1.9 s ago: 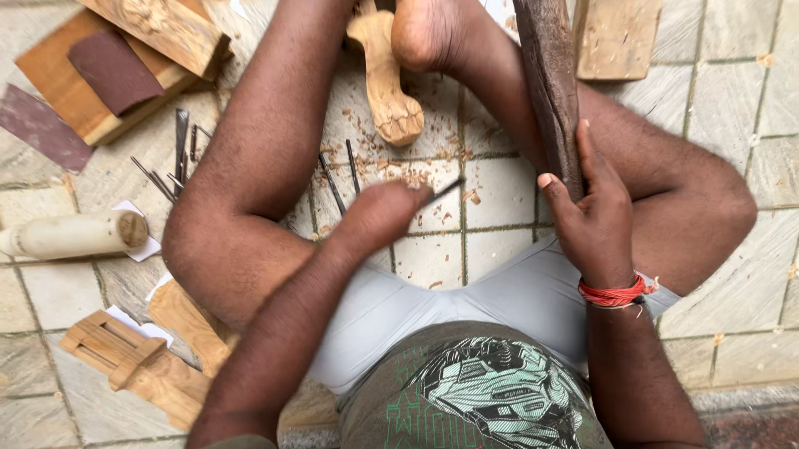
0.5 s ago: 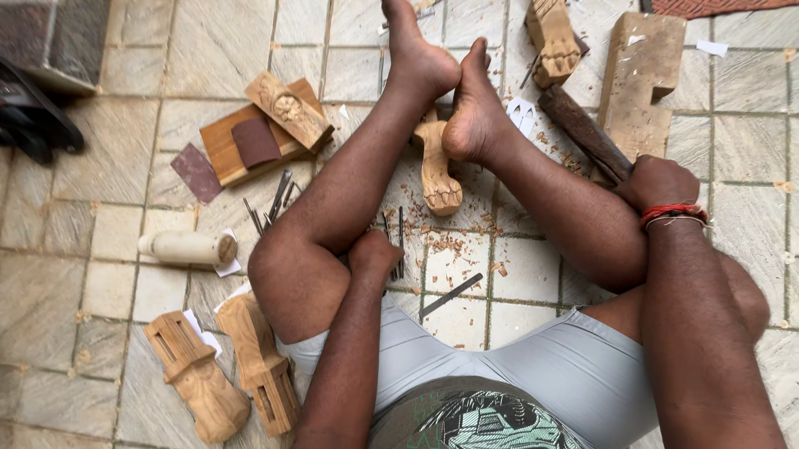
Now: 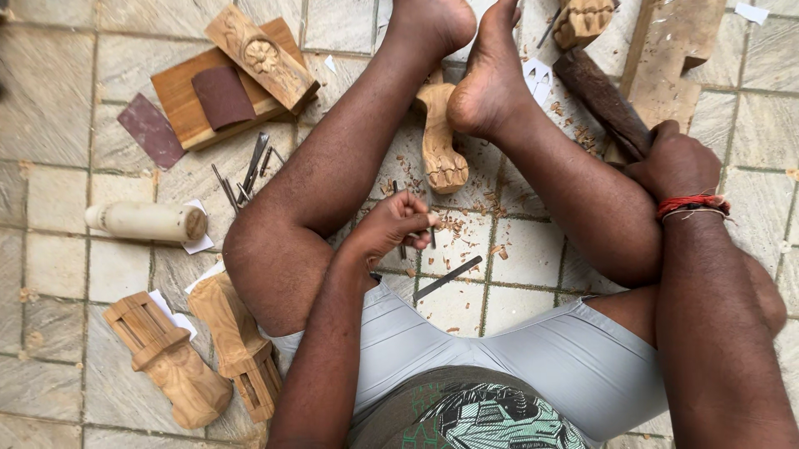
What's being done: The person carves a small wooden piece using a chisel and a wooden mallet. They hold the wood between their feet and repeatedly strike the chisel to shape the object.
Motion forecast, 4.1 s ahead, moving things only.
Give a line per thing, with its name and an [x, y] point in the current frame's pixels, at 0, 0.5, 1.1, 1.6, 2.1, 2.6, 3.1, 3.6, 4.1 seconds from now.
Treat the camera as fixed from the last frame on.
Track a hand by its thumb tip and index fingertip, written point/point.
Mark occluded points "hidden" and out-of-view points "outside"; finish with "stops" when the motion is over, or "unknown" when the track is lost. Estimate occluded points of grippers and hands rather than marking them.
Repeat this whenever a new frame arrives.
dark wooden mallet stick: [608, 106] [653, 77] [617, 123] [673, 152] [667, 149] [647, 151] [638, 141] [532, 133] [424, 151]
thin metal chisel: [431, 227] [381, 173] [446, 227] [455, 236] [440, 225] [456, 228] stops
thin metal chisel: [399, 221] [399, 221] [399, 221] [399, 221] [399, 221] [403, 205] [407, 189] [389, 184] hidden
left hand: [430, 215]/[423, 209] [408, 169]/[400, 172] [460, 241]/[458, 232] [463, 234]/[458, 236] [443, 227]/[437, 221] [409, 217]/[399, 215] [419, 198]/[405, 182] [407, 178]/[399, 181] [415, 188]/[410, 180]
right hand: [616, 167]/[657, 144] [619, 130]/[639, 120] [588, 186]/[600, 171] [686, 166]/[632, 182] [675, 161]/[622, 174] [654, 153]/[607, 166] [635, 162]/[605, 172] [519, 213]/[525, 168] [420, 161]/[400, 142]

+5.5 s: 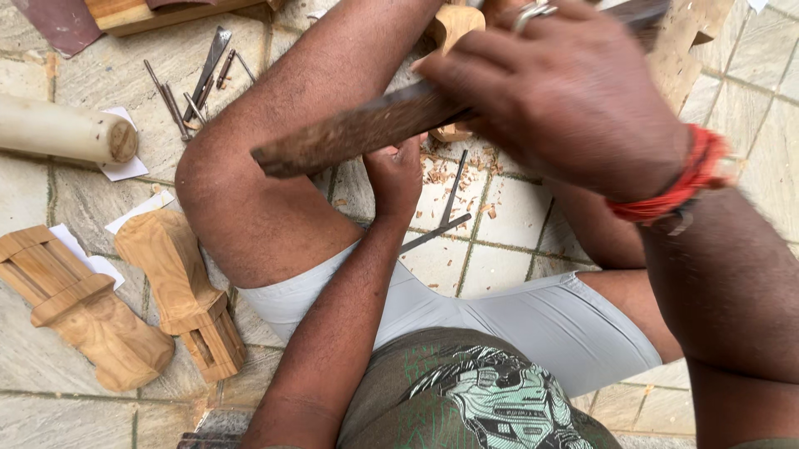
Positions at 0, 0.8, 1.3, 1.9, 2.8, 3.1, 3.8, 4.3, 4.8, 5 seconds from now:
dark wooden mallet stick: [443, 100] [457, 90] [459, 76] [471, 72] [520, 79] [526, 77] [545, 76] [604, 103] [593, 133] [592, 128]
thin metal chisel: hidden hidden [408, 122] [409, 119] [418, 95] [423, 87] [442, 65] [452, 51] [503, 73] [503, 81]
left hand: [413, 126]/[412, 120] [407, 129]/[411, 120] [409, 124]/[413, 119] [414, 120]/[415, 126] [427, 97]/[417, 99] [427, 91]/[418, 90] [440, 85]/[441, 72] [452, 62]/[454, 51] [476, 78]/[488, 74] [470, 87]/[486, 82]
right hand: [465, 114]/[440, 64] [461, 92]/[403, 58] [463, 71]/[411, 37] [488, 89]/[450, 45] [533, 127]/[544, 46] [533, 135]/[554, 38] [545, 128]/[589, 37] [577, 149]/[617, 79] [568, 180]/[589, 129] [568, 177]/[594, 127]

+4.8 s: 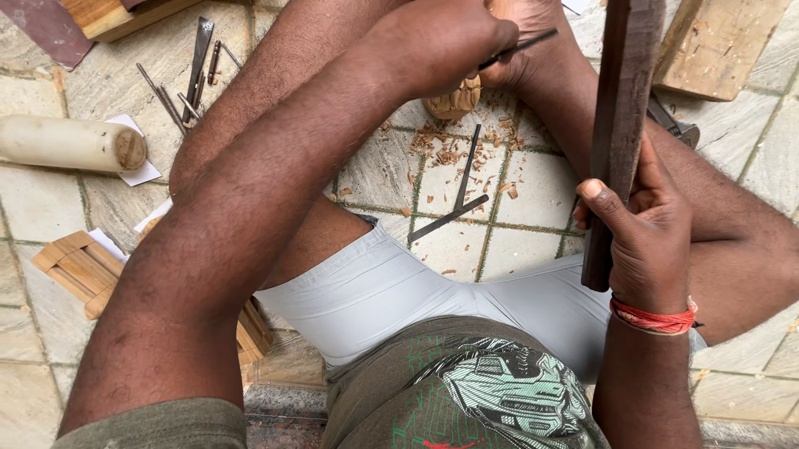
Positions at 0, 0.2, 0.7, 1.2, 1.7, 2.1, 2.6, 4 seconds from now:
dark wooden mallet stick: [622, 125] [622, 119] [631, 99] [597, 100] [611, 115] [575, 123] [510, 105] [546, 63]
thin metal chisel: [514, 49] [516, 56] [506, 64] [480, 58] [444, 43] [449, 50] [445, 45] [413, 71]
left hand: [484, 52]/[499, 46] [479, 62]/[499, 55] [467, 71]/[484, 67] [454, 70]/[467, 61] [441, 71]/[438, 41] [437, 66]/[454, 35] [429, 73]/[434, 41] [410, 76]/[399, 57]
right hand: [583, 184]/[620, 117] [584, 181]/[627, 115] [563, 171]/[648, 121] [554, 181]/[639, 118] [560, 215]/[646, 155] [537, 204]/[616, 138] [505, 160]/[561, 81] [495, 91]/[505, 72]

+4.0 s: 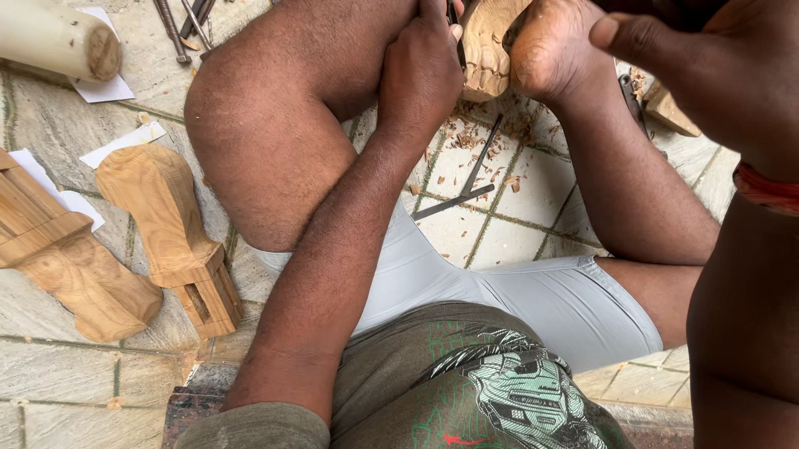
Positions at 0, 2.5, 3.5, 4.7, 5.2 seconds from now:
dark wooden mallet stick: [662, 12] hidden [629, 111] [629, 83] [640, 90]
left hand: [449, 30]/[444, 6] [448, 51]/[441, 16] [468, 25]/[456, 0] [462, 35]/[466, 27] [449, 40]/[449, 33]

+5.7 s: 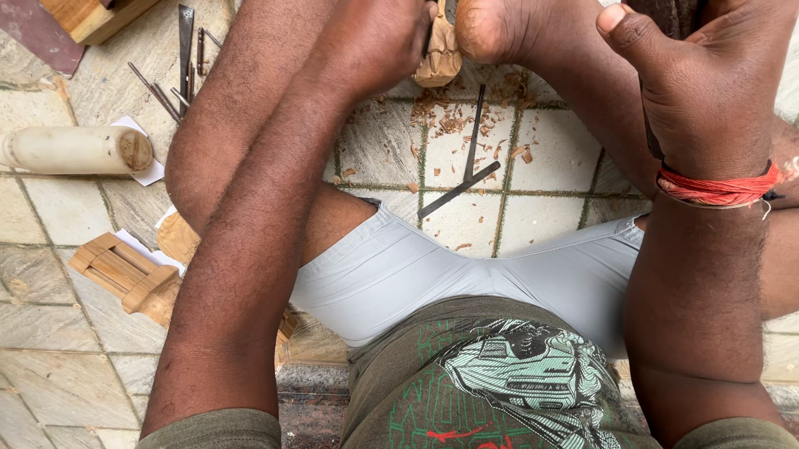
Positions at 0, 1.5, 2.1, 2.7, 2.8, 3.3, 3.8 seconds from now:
dark wooden mallet stick: [668, 19] [599, 5] outside outside [632, 1] [721, 40] [705, 38]
thin metal chisel: hidden outside outside outside outside [368, 44] [390, 11]
left hand: [427, 12]/[421, 11] [435, 36]/outside [430, 28]/outside [425, 29]/outside [425, 34]/outside [384, 67]/[375, 50] [404, 51]/[394, 35]
right hand: [621, 35]/[636, 6] [583, 60]/outside [587, 70]/outside [579, 86]/outside [591, 75]/outside [681, 85]/outside [673, 79]/outside

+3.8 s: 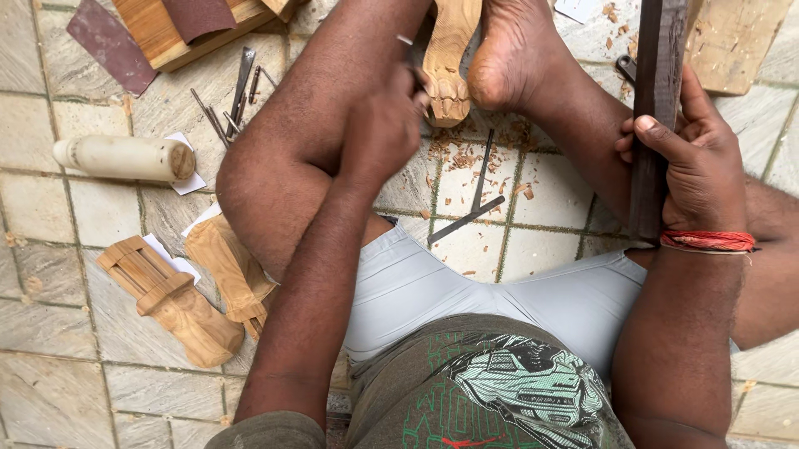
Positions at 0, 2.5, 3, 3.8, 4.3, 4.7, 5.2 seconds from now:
dark wooden mallet stick: [659, 94] hidden [539, 7] [499, 31] [606, 91] [627, 99] [499, 64]
thin metal chisel: [412, 62] [438, 43] [432, 47] [433, 58] [431, 61] [430, 63] [432, 72]
left hand: [422, 93]/[414, 81] [430, 71]/[428, 46] [433, 69]/[425, 49] [438, 75]/[426, 56] [428, 57]/[418, 38] [430, 67]/[411, 38] [439, 82]/[419, 53]

